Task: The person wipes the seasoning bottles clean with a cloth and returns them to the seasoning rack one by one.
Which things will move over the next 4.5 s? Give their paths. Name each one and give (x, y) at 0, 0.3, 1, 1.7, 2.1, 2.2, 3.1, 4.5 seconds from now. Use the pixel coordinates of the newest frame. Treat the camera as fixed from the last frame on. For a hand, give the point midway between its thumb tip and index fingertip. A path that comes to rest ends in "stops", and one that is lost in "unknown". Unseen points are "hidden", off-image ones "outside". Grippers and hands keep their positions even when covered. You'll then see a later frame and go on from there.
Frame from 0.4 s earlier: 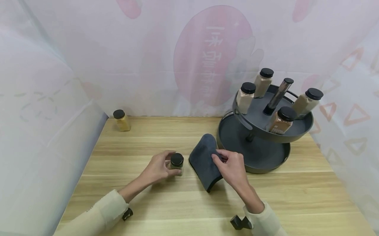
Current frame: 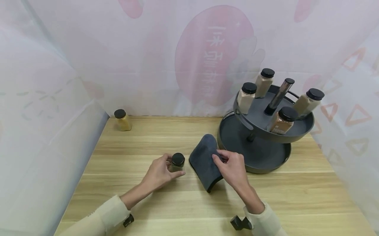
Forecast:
green herb seasoning bottle: (178, 164) (179, 163) (181, 162) (184, 161) (187, 161) (188, 159) (187, 158) (189, 154)
dark gray cloth: (205, 162) (205, 162) (204, 163) (201, 161) (198, 155) (199, 159) (198, 149) (200, 165)
left hand: (175, 165) (177, 166) (180, 166) (183, 166) (187, 166) (187, 164) (187, 161) (187, 156)
right hand: (208, 153) (208, 153) (206, 154) (201, 154) (196, 154) (194, 156) (198, 150) (195, 154)

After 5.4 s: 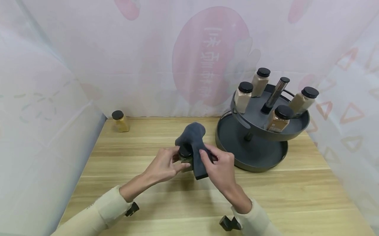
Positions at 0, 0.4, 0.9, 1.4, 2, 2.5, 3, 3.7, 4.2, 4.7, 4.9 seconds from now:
green herb seasoning bottle: (185, 156) (185, 156) (185, 157) (184, 156) (182, 154) (178, 156) (178, 163) stops
dark gray cloth: (195, 147) (196, 150) (197, 153) (195, 155) (194, 165) (196, 164) (201, 160) stops
left hand: (185, 159) (185, 159) (184, 162) (182, 161) (180, 157) (177, 159) (177, 167) (176, 166) (175, 167) (173, 161) (174, 166)
right hand: (195, 148) (194, 149) (194, 150) (192, 151) (190, 158) (196, 155) (204, 152) stops

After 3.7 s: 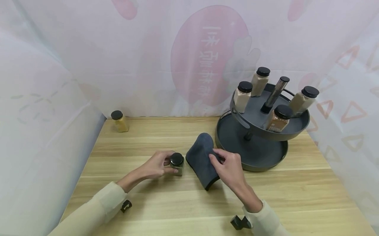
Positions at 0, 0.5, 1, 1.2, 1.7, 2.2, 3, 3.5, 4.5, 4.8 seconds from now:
green herb seasoning bottle: (176, 164) (176, 164) (177, 164) (176, 165) (178, 163) (180, 162) (184, 160) (184, 159) stops
dark gray cloth: (202, 161) (202, 161) (201, 161) (201, 162) (201, 162) (201, 163) (197, 161) (196, 161) (195, 153) (197, 162)
left hand: (175, 166) (175, 167) (172, 161) (173, 166) (178, 166) (181, 166) (183, 164) (184, 163) stops
right hand: (205, 152) (204, 153) (204, 154) (204, 154) (204, 154) (203, 155) (193, 154) stops

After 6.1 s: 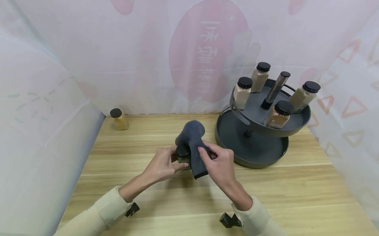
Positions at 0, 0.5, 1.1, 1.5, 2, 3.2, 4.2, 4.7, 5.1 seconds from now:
green herb seasoning bottle: (184, 156) (183, 154) (183, 152) (180, 157) (181, 168) (179, 168) (172, 143) (172, 144) (175, 140)
dark gray cloth: (195, 146) (196, 152) (196, 164) (196, 169) (194, 151) (185, 118) (187, 125) (194, 131) (198, 137)
left hand: (182, 159) (182, 157) (181, 156) (179, 161) (180, 173) (177, 170) (168, 143) (168, 141) (170, 141)
right hand: (193, 146) (193, 148) (191, 154) (189, 156) (191, 142) (185, 107) (188, 115) (194, 119) (198, 124)

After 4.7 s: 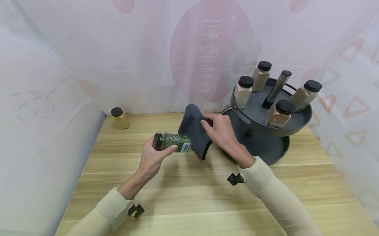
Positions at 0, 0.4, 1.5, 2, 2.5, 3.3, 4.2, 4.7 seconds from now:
green herb seasoning bottle: (172, 143) (176, 139) (177, 137) (177, 137) (177, 138) (176, 138) (176, 139) (171, 141)
dark gray cloth: (195, 130) (199, 136) (197, 142) (197, 145) (197, 144) (196, 145) (196, 146) (192, 153)
right hand: (195, 118) (198, 123) (197, 132) (198, 133) (197, 134) (197, 132) (196, 136) (191, 137)

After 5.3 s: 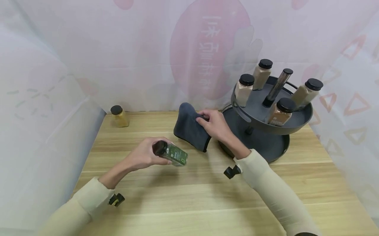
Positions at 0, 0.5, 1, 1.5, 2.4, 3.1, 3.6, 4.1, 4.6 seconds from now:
green herb seasoning bottle: (171, 153) (177, 162) (179, 170) (180, 174) (180, 175) (180, 174) (179, 174) (179, 169) (189, 141)
dark gray cloth: (191, 128) (188, 111) (187, 109) (180, 119) (179, 132) stops
left hand: (169, 154) (175, 165) (174, 169) (174, 173) (180, 172) (178, 172) (180, 176) (180, 172) (189, 146)
right hand: (191, 116) (188, 100) (186, 97) (177, 115) (172, 142) (193, 139) (217, 141) (219, 147) (222, 151)

